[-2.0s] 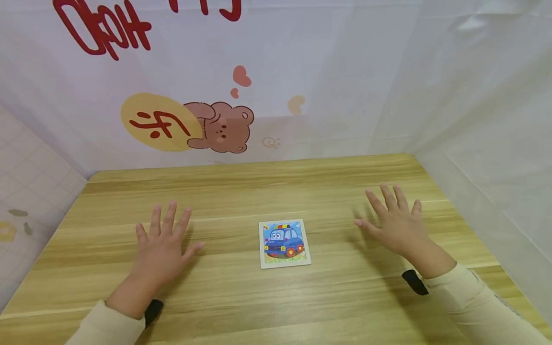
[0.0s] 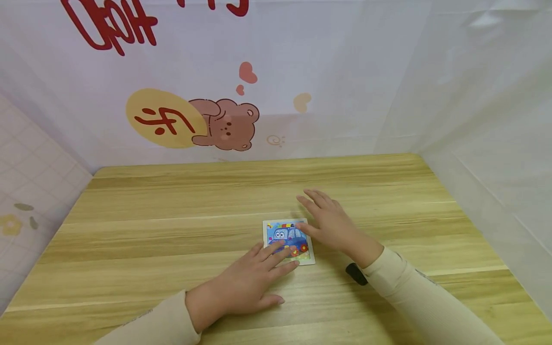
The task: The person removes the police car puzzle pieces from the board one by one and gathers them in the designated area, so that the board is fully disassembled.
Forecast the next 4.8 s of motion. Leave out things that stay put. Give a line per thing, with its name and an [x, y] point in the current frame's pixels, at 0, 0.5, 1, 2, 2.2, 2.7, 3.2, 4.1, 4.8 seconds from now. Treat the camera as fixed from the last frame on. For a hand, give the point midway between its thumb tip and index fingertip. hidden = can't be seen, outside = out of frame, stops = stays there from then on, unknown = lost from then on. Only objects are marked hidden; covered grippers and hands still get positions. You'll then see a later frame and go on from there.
light blue corner puzzle piece with rainbow: [273, 228] [273, 228] [273, 228] [272, 227] [272, 227] [272, 226] [272, 226] [294, 217] [315, 219]
left hand: [291, 285] [292, 294] [293, 299] stops
right hand: [297, 212] [289, 213] [281, 220] [271, 229] [271, 229] [271, 229] [271, 227] [294, 212] [316, 214]

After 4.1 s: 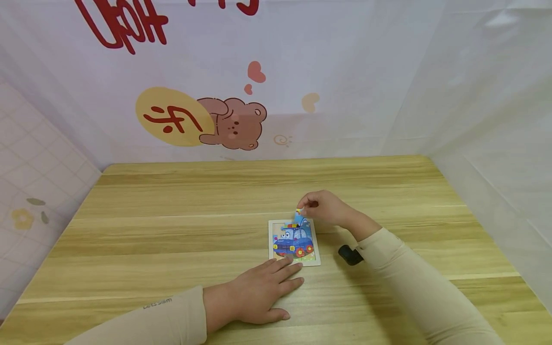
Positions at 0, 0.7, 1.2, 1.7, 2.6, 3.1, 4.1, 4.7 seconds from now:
light blue corner puzzle piece with rainbow: [300, 218] [322, 220] [326, 223] stops
right hand: [300, 213] [322, 215] [326, 219] [326, 220] [324, 216] [305, 216] [289, 231] [287, 231]

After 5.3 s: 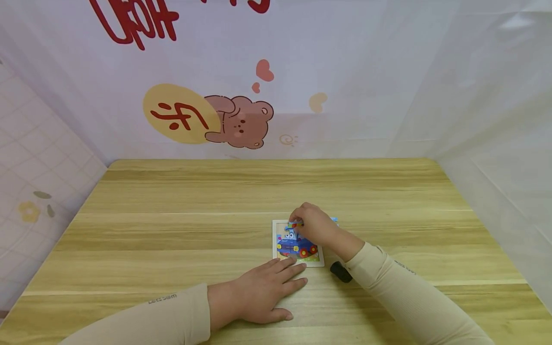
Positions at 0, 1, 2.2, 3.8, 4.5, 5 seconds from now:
puzzle piece with red and yellow siren lights: [293, 226] [296, 225] [342, 218] [351, 222] stops
right hand: [292, 229] [295, 227] [342, 215] [350, 222] stops

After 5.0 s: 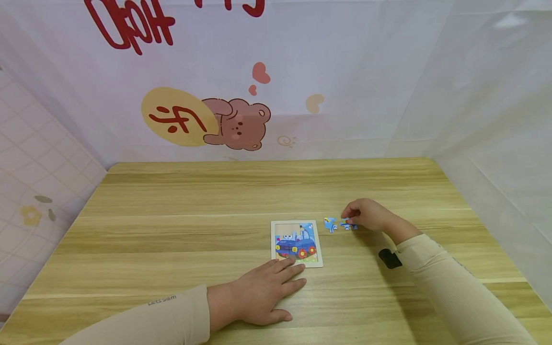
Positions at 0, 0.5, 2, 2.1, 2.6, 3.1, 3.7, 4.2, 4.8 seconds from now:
right hand: [347, 222] [348, 222] [308, 229] [307, 230] [305, 233] [304, 235] [304, 237] [304, 237] [305, 230]

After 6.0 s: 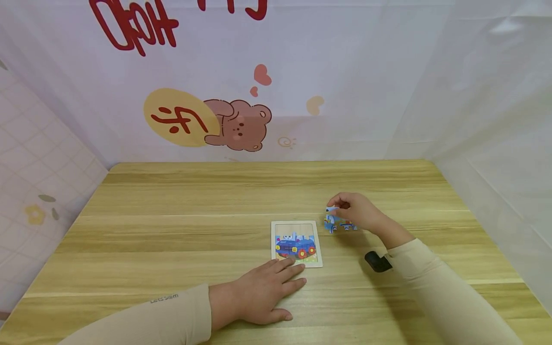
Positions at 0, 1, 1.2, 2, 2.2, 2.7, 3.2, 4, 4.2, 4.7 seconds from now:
light blue corner puzzle piece with white cloud: [332, 214] [361, 217] [365, 219] [370, 222] stops
right hand: [331, 211] [360, 213] [363, 214] [368, 220] [368, 221] [369, 222] [369, 222] [365, 213] [357, 209] [332, 212]

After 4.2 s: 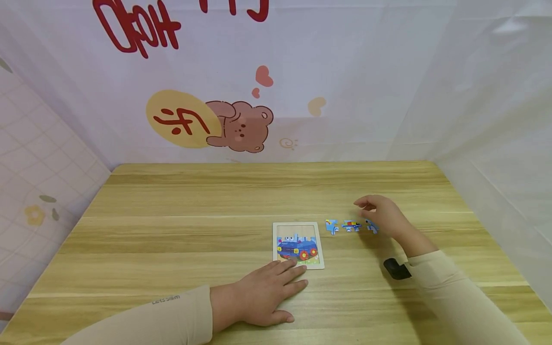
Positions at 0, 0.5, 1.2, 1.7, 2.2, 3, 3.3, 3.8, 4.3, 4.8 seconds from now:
blue puzzle piece with yellow headlight: [283, 244] [283, 244] [283, 244] [283, 244] [282, 245] [281, 243] [281, 244] [286, 239] [309, 233] [327, 236]
right hand: [359, 210] [334, 213] [302, 228] [287, 241] [281, 244] [280, 243] [280, 242] [285, 236] [307, 229] [326, 233]

